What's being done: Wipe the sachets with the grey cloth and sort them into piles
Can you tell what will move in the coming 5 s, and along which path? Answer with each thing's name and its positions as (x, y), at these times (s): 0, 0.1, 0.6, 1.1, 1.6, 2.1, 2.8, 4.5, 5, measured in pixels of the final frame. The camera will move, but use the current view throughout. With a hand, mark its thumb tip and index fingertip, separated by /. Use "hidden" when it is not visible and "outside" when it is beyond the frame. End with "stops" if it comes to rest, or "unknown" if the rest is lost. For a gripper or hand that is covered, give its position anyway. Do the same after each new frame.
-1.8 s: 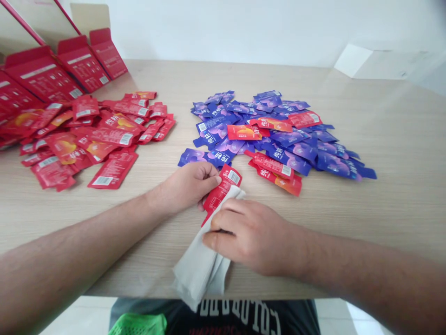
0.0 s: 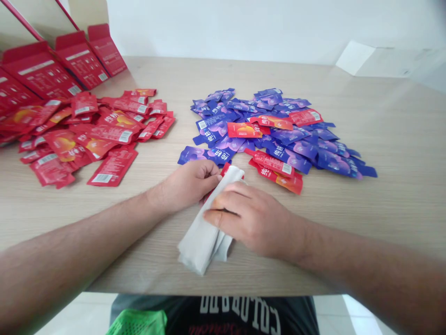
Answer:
light grey cloth: (208, 228) (210, 216) (214, 217) (227, 196) (220, 207) (206, 237) (217, 214) (236, 206) (226, 233)
red sachet: (218, 181) (222, 177) (219, 180) (215, 207) (220, 178) (220, 181) (217, 177) (49, 103) (54, 104)
left hand: (224, 178)/(218, 188) (223, 179)/(217, 187) (223, 178)/(216, 188) (226, 185)/(220, 192) (223, 175)/(216, 185) (220, 169)/(214, 179) (219, 169)/(212, 177) (41, 106)/(46, 108) (95, 100)/(94, 94)
right hand: (219, 219)/(210, 214) (220, 213)/(211, 207) (227, 208)/(216, 202) (239, 186)/(226, 181) (234, 200)/(224, 196) (218, 227)/(211, 223) (233, 206)/(222, 201) (250, 196)/(234, 190) (241, 212)/(227, 210)

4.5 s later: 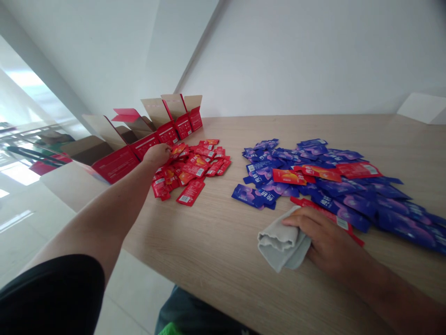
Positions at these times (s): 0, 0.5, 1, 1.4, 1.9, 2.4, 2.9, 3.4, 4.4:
light grey cloth: (284, 242) (275, 263) (274, 271) (278, 268) (280, 268) (279, 269) (272, 247) (272, 253) (269, 254)
red sachet: (323, 213) (323, 213) (323, 213) (331, 213) (313, 195) (259, 218) (260, 241) (263, 230) (261, 234)
left hand: (173, 154)/(173, 154) (199, 153)/(198, 149) (296, 200)/(305, 195) (309, 210)/(312, 208) (295, 188)/(290, 191) (249, 212)/(244, 217) (266, 235)/(264, 239) (276, 225)/(271, 231) (273, 223)/(271, 230)
right hand: (298, 236)/(283, 226) (289, 249)/(276, 243) (285, 255)/(277, 250) (288, 251)/(280, 248) (289, 252)/(280, 248) (291, 251)/(281, 246) (284, 243)/(271, 237) (280, 248)/(270, 244) (278, 244)/(266, 238)

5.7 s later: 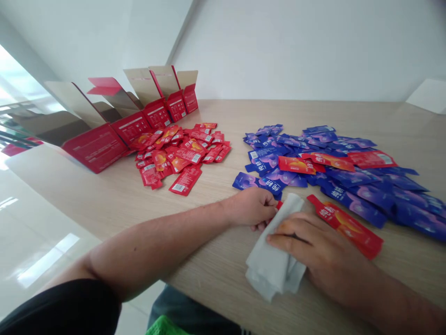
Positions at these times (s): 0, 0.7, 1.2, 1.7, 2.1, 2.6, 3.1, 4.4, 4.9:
light grey cloth: (277, 256) (284, 247) (287, 258) (289, 253) (277, 264) (288, 232) (275, 264) (316, 225) (312, 225)
red sachet: (278, 208) (274, 217) (272, 228) (270, 225) (270, 222) (270, 231) (274, 221) hidden (258, 231)
left hand: (279, 214)/(275, 220) (280, 209)/(274, 214) (281, 208)/(274, 213) (280, 204)/(272, 209) (280, 204)/(273, 209) (283, 212)/(281, 218) (284, 209)/(278, 212) (282, 226)/(282, 233) (277, 224)/(277, 215)
right hand: (287, 247)/(270, 242) (293, 241)/(279, 234) (295, 246)/(287, 242) (293, 247)/(287, 244) (288, 250)/(276, 244) (295, 232)/(282, 226) (286, 258)/(276, 254) (328, 221)/(322, 204) (323, 220)/(315, 206)

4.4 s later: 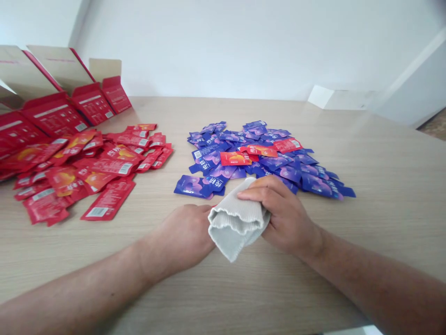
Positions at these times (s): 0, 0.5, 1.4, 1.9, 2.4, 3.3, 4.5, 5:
light grey cloth: (237, 219) (235, 219) (215, 237) (211, 260) (209, 249) (223, 255) (210, 262) (212, 246)
red sachet: hidden (199, 238) (218, 212) (209, 224) (217, 210) (217, 218) (214, 216) (219, 206)
left hand: (218, 226)/(220, 233) (217, 224)/(218, 215) (221, 214)/(216, 220) (223, 211)/(218, 221) stops
right hand: (248, 211)/(238, 198) (246, 211)/(235, 200) (225, 235)/(216, 232) (219, 249)/(211, 246) (217, 245)/(205, 239) (224, 254)/(214, 250) (216, 252)/(208, 247) (217, 249)/(208, 243)

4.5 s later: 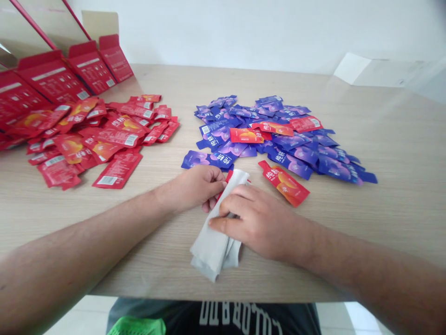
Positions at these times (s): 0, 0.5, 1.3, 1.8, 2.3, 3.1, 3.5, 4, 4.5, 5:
light grey cloth: (217, 233) (220, 218) (230, 216) (234, 199) (221, 245) (242, 211) (240, 213) (241, 210) (237, 213) (237, 214)
red sachet: (222, 191) (227, 182) (226, 181) (233, 232) (229, 182) (142, 131) (14, 86) hidden hidden hidden
left hand: (233, 185)/(225, 195) (231, 186)/(224, 194) (233, 189)/(226, 194) (239, 203)/(231, 205) (228, 171)/(219, 173) (135, 125)/(129, 128) (16, 73)/(12, 72) (27, 73)/(23, 87) (103, 106)/(107, 103) (214, 127)/(217, 125)
right hand: (224, 224)/(215, 219) (225, 221)/(215, 216) (235, 212)/(225, 209) (243, 194)/(231, 186) (229, 228)/(225, 227) (253, 198)/(238, 194) (256, 201)/(238, 197) (257, 198)/(238, 194) (252, 199)/(237, 197) (253, 199)/(240, 197)

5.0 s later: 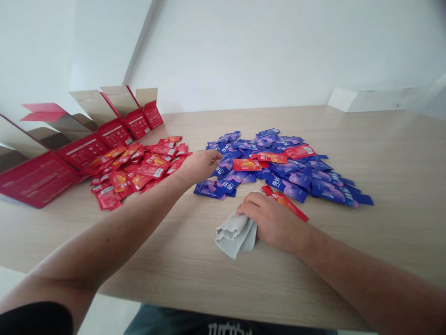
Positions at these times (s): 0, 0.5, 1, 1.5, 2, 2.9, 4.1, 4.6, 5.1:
light grey cloth: (236, 232) (238, 230) (238, 232) (238, 244) (237, 247) (225, 240) (229, 233) (229, 235) (229, 230)
red sachet: (247, 165) (249, 164) (251, 166) (227, 196) (227, 218) (221, 218) (220, 225) (220, 223) (220, 219)
left hand: (218, 162)/(221, 159) (253, 169)/(247, 157) (247, 163)/(246, 164) (222, 185)/(221, 191) (229, 208)/(224, 214) (228, 210)/(225, 215) (228, 213)/(226, 218) (229, 212)/(224, 217) (229, 209)/(223, 216)
right hand: (249, 219)/(238, 217) (250, 217)/(240, 215) (249, 218)/(241, 214) (247, 230)/(239, 225) (242, 233)/(238, 230) (231, 232)/(224, 230) (235, 224)/(228, 222) stops

